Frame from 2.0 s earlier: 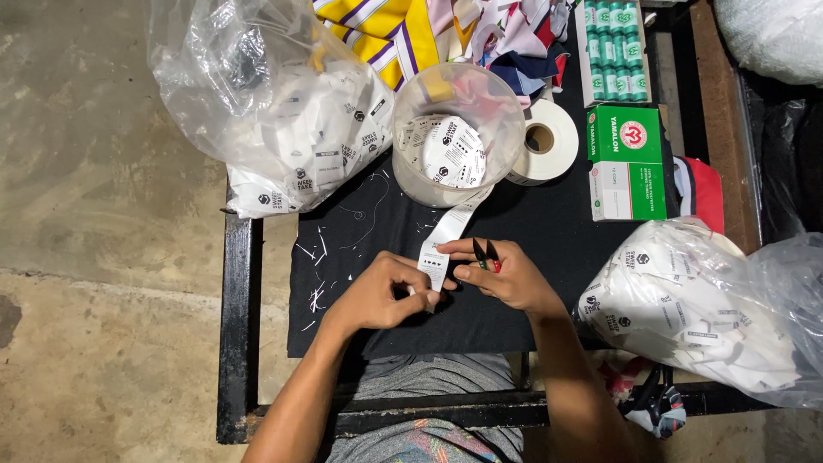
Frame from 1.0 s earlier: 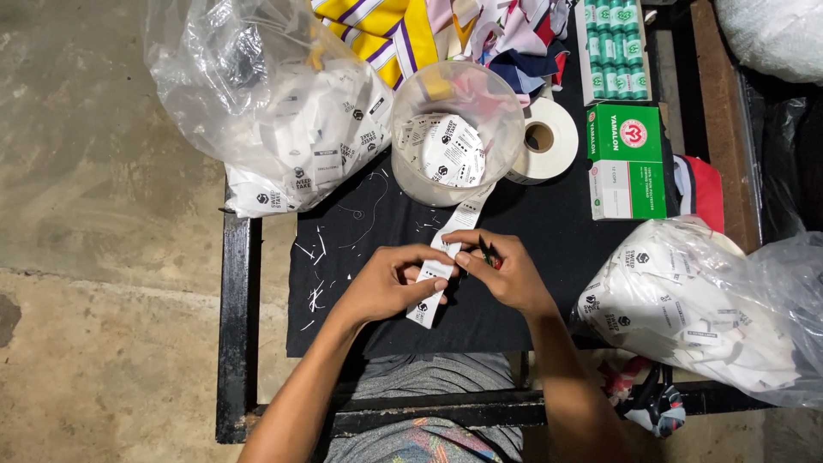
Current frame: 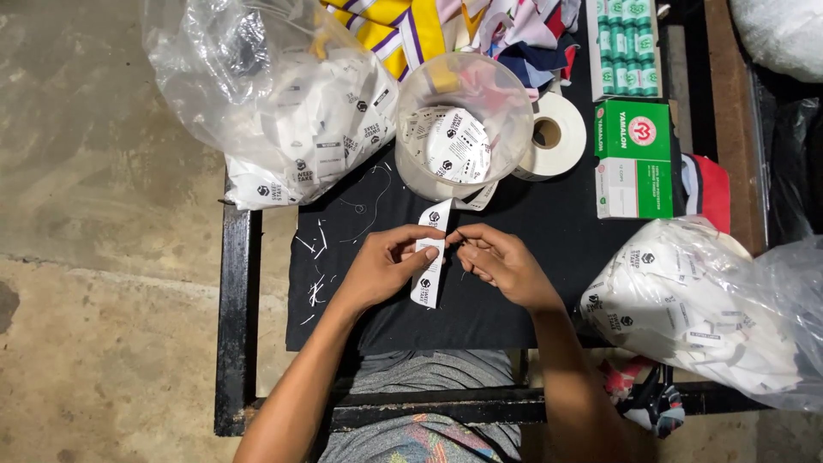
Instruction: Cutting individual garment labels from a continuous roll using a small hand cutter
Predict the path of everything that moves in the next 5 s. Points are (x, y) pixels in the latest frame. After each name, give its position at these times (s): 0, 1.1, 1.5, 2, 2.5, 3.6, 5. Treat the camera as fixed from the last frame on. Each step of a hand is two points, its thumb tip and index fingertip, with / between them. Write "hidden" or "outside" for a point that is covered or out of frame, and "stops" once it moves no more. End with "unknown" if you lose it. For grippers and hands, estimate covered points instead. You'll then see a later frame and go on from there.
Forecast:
small thread snips with red and green handles: (471, 247) (460, 251) (458, 258) stops
left hand: (432, 256)/(439, 237) (439, 262)/(444, 240) (441, 266)/(448, 244) stops
right hand: (468, 249)/(451, 240) (468, 261)/(451, 244) (466, 265)/(447, 251) stops

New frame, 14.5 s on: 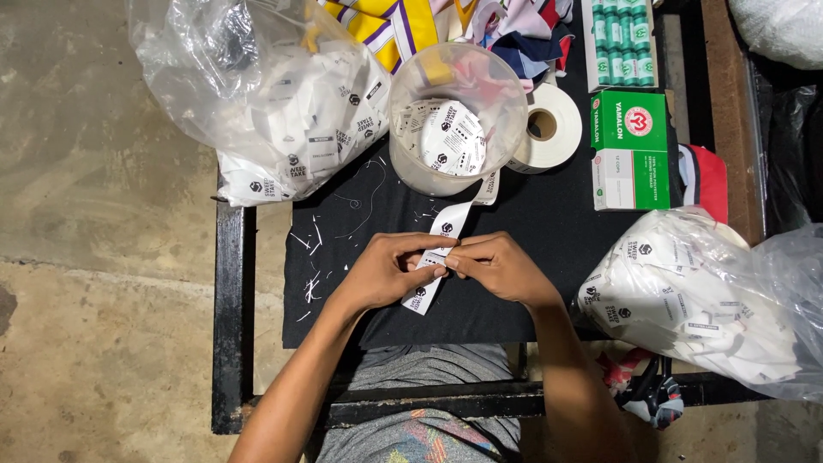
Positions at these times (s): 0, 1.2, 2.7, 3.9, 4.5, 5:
small thread snips with red and green handles: (446, 256) (445, 256) (478, 251) (488, 237) stops
white printed label strip on a roll: (437, 252) (437, 252) (432, 211) stops
single white garment label: hidden hidden (424, 271) (387, 185) hidden hidden
left hand: (441, 271)/(453, 243) (441, 273)/(455, 243) (436, 261)/(432, 209) (397, 191)/(402, 169) (460, 136)/(466, 127) (456, 121)/(468, 111)
right hand: (451, 259)/(435, 264) (449, 260)/(446, 276) (446, 268)/(442, 250) (466, 237)/(456, 225) stops

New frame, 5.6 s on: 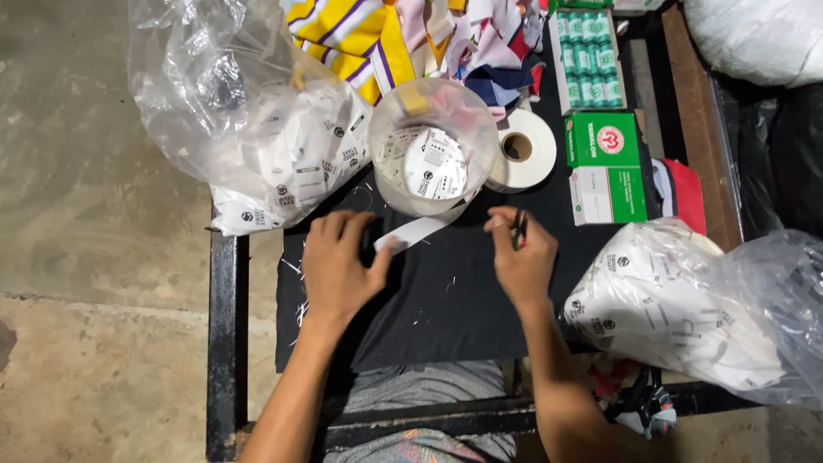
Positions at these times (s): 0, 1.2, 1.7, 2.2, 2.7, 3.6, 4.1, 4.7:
small thread snips with red and green handles: (518, 230) (490, 246) (475, 245) (479, 245) (489, 239) (479, 244) (488, 234) (490, 237)
white printed label strip on a roll: (415, 231) (443, 263) (440, 258) (443, 258) (448, 265) (445, 263) (453, 265) (442, 268)
left hand: (391, 237)/(372, 218) (416, 306)/(397, 308) (430, 288)/(433, 290) (408, 294)/(442, 287) (417, 315)/(432, 321) (443, 271)/(417, 270) (443, 309)/(433, 299) (428, 311)/(441, 298)
right hand: (499, 216)/(491, 214) (466, 236)/(465, 260) (434, 253)/(453, 259) (443, 252)/(446, 242) (458, 240)/(465, 251) (450, 245)/(451, 250) (455, 232)/(461, 244) (458, 238)/(456, 234)

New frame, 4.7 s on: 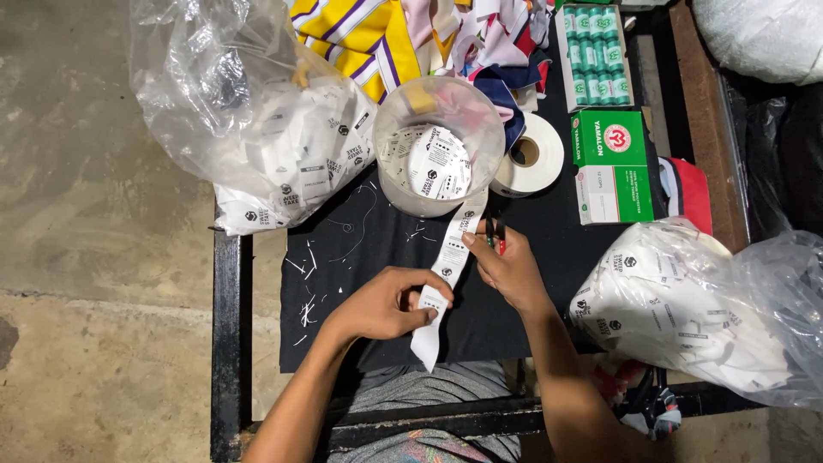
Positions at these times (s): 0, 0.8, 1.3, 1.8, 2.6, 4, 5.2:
small thread snips with red and green handles: (496, 237) (477, 256) (455, 262) (455, 268) (450, 274) stops
white printed label strip on a roll: (447, 268) (413, 262) (415, 263) (418, 264) stops
left hand: (435, 312)/(448, 299) (419, 272)/(426, 269) (420, 273)/(428, 251) (429, 281)/(437, 254) (431, 290)/(441, 262) stops
right hand: (464, 237)/(462, 234) (475, 238)/(446, 242) (453, 268)/(440, 263) (453, 273)/(439, 271) stops

